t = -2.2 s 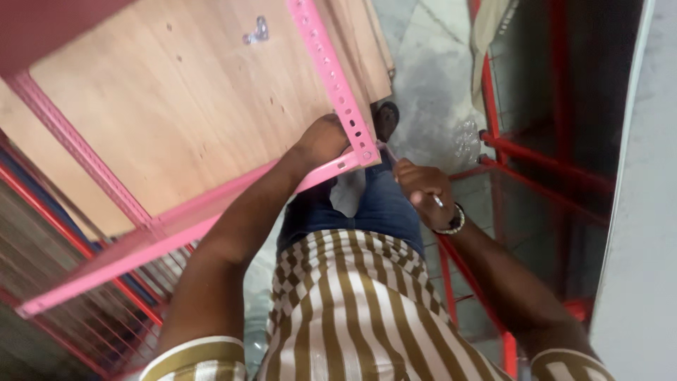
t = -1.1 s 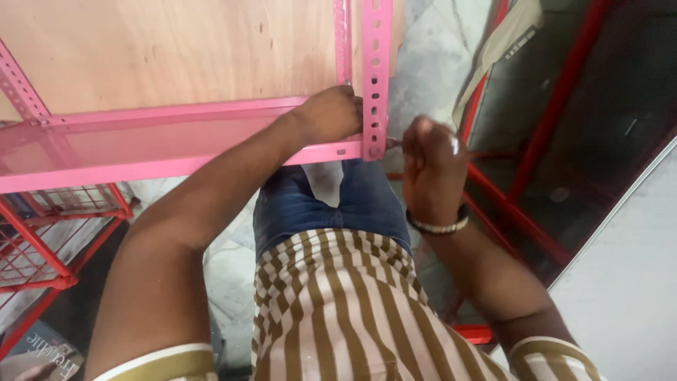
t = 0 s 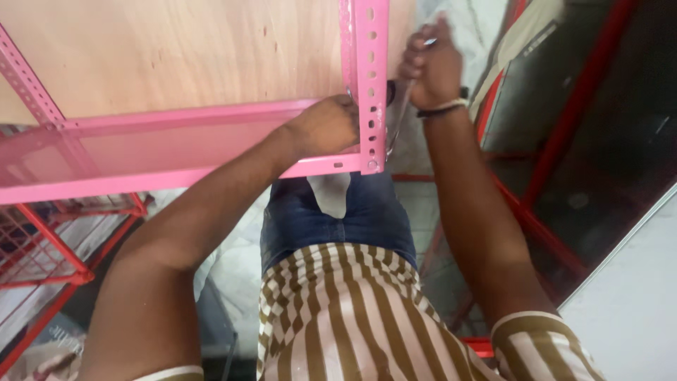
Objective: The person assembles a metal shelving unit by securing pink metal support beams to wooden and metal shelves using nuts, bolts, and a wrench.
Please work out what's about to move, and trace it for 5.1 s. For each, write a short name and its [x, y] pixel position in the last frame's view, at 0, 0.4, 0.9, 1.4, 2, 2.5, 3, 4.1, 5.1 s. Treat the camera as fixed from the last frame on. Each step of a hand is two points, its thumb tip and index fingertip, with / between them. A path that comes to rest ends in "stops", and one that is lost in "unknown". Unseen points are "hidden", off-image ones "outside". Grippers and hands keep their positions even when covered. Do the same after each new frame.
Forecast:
long silver ring wrench: [405, 101] [445, 166] [431, 203] [426, 200] [398, 77] [445, 183] [426, 221] [440, 114] [472, 176]
left hand: [357, 138]/[357, 130] [356, 136]/[357, 133] [360, 133]/[360, 127] [358, 140]/[352, 132] [351, 131]/[352, 129] [360, 136]/[361, 127] [363, 138]/[366, 128] [371, 135]/[374, 128] [353, 167]/[348, 159]
right hand: [450, 14]/[434, 32] [535, 167]/[499, 192] [484, 255]/[464, 260] [481, 243]/[463, 250] outside/[411, 5] [526, 205]/[493, 217] [478, 269]/[453, 268] [488, 39]/[482, 68] [612, 173]/[571, 190]

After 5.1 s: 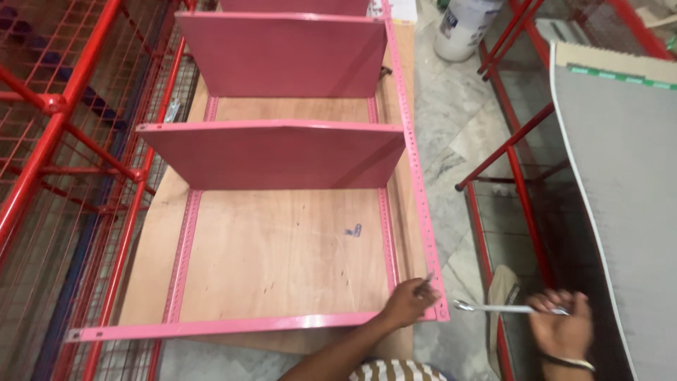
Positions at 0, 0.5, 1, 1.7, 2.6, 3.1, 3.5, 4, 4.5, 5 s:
long silver ring wrench: [510, 308] [482, 296] [472, 299] [448, 303] [462, 295] [439, 288] [437, 303] [461, 313] [451, 310] [434, 305]
small open-end spanner: [423, 285] [420, 272] [434, 264] [419, 296] [409, 289] [388, 282] [402, 284] [394, 302] [378, 305] [371, 296]
left hand: [435, 295]/[428, 295] [441, 283]/[435, 284] [455, 270]/[440, 269] [439, 313]/[422, 308] [409, 293]/[411, 284] [378, 283]/[393, 280] [404, 285]/[405, 290] [398, 300]/[400, 304] [404, 306]/[399, 311] [397, 297]/[397, 302]
right hand: [582, 291]/[568, 300] [510, 286]/[493, 288] [481, 324]/[469, 320] [441, 328]/[438, 321] [451, 322]/[451, 317] [421, 315]/[429, 310] [423, 308]/[431, 307] [436, 334]/[442, 337] [425, 332]/[429, 337] [411, 318]/[418, 321]

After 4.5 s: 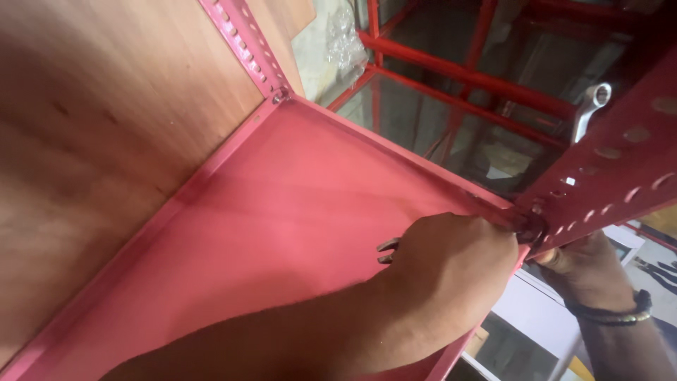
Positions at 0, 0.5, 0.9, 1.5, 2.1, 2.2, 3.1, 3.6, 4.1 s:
long silver ring wrench: [582, 125] [571, 181] [589, 213] [548, 280] [548, 290] [557, 279] [399, 251] outside [504, 271]
small open-end spanner: [407, 249] [404, 290] [381, 343] [316, 296] [319, 288] [322, 292] [309, 302] hidden hidden
left hand: [506, 261]/[490, 268] [517, 308]/[512, 308] [556, 357]/[514, 323] [421, 251]/[389, 230] [448, 245]/[396, 211] [449, 248]/[397, 221] [417, 254]/[396, 230] [376, 199]/[353, 181] [389, 190]/[371, 183]
right hand: [543, 251]/[526, 218] [530, 275]/[524, 234] [516, 300]/[534, 280] [557, 303]/[546, 271] [587, 287]/[572, 276] [600, 276]/[580, 265] [403, 273]/[384, 270] outside [541, 281]/[520, 256]

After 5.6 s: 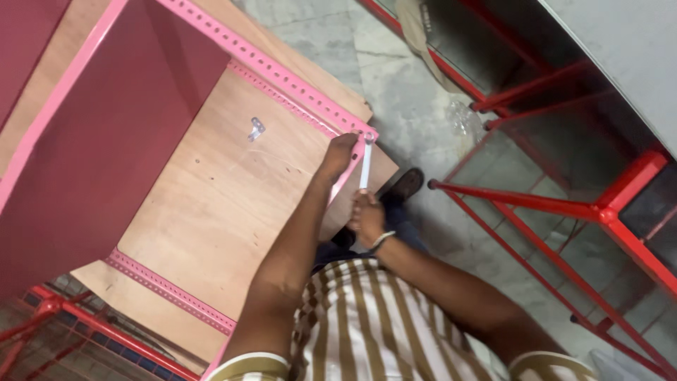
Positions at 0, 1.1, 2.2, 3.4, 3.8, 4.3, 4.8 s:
long silver ring wrench: [366, 170] [402, 93] [419, 143] [440, 80] [429, 66] [446, 93] [410, 151]
left hand: [354, 134]/[360, 145] [376, 118]/[382, 129] [383, 122]/[385, 129] [413, 126]/[409, 102] [424, 122]/[420, 105] [421, 134]/[415, 115] [407, 130]/[406, 113]
right hand: [371, 187]/[362, 184] [413, 79]/[426, 72] [437, 155]/[435, 155] [457, 64]/[468, 58] [430, 50]/[435, 31] [461, 77]/[474, 77] [411, 178]/[405, 187]

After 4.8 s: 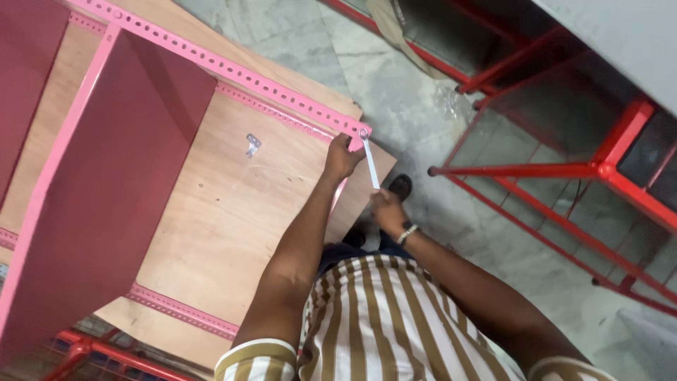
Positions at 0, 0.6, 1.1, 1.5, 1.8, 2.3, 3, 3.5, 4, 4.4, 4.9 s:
long silver ring wrench: [372, 169] [410, 132] [421, 75] [413, 73] [435, 133] [454, 116] [471, 104] [473, 85] [471, 91] [459, 83] [434, 79]
small open-end spanner: hidden [366, 132] [366, 141] [366, 150] [366, 156] [402, 147] [450, 135] [432, 168] [431, 169] [425, 161] [416, 171]
left hand: [365, 150]/[363, 135] [383, 137]/[374, 122] [397, 123]/[391, 108] [403, 120]/[399, 105] [406, 125]/[401, 114] [400, 131]/[409, 131] [447, 137]/[453, 133] [439, 141]/[446, 145] [440, 148]/[443, 150] [438, 147]/[439, 149] [434, 145]/[437, 147]
right hand: [376, 193]/[373, 203] [427, 138]/[421, 140] [432, 54]/[452, 56] [425, 54]/[441, 47] [456, 148]/[453, 150] [446, 148]/[449, 154] [471, 133]/[477, 128] [479, 125]/[489, 123] [473, 134]/[480, 126] [470, 144]/[475, 129] [454, 132]/[457, 129]

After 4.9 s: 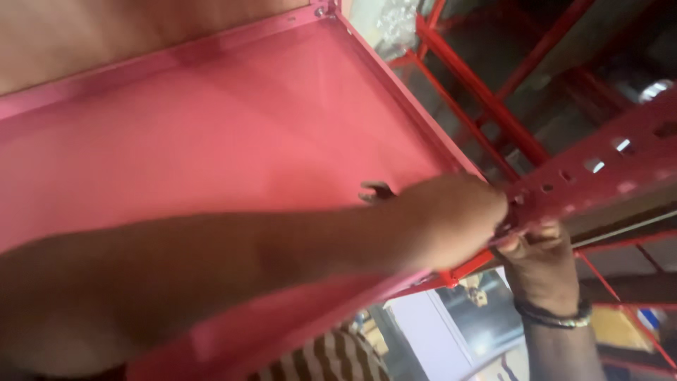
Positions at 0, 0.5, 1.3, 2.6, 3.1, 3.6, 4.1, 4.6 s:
long silver ring wrench: [622, 145] [612, 190] [570, 222] [389, 207] [463, 225] [533, 207] [551, 215] [551, 231]
small open-end spanner: [389, 196] [380, 234] hidden hidden hidden hidden hidden hidden
left hand: [471, 231]/[465, 231] [504, 256]/[459, 245] [494, 148]/[445, 143] [500, 146]/[455, 141] [500, 177]/[457, 168] [495, 142]/[448, 137] [483, 125]/[442, 124] [498, 116]/[451, 124]
right hand: [503, 241]/[501, 222] [497, 238]/[512, 247] [623, 241]/[598, 220] [346, 219]/[322, 202] [455, 219]/[431, 210] [559, 227]/[530, 217] [579, 233]/[552, 222] [587, 252]/[563, 231]

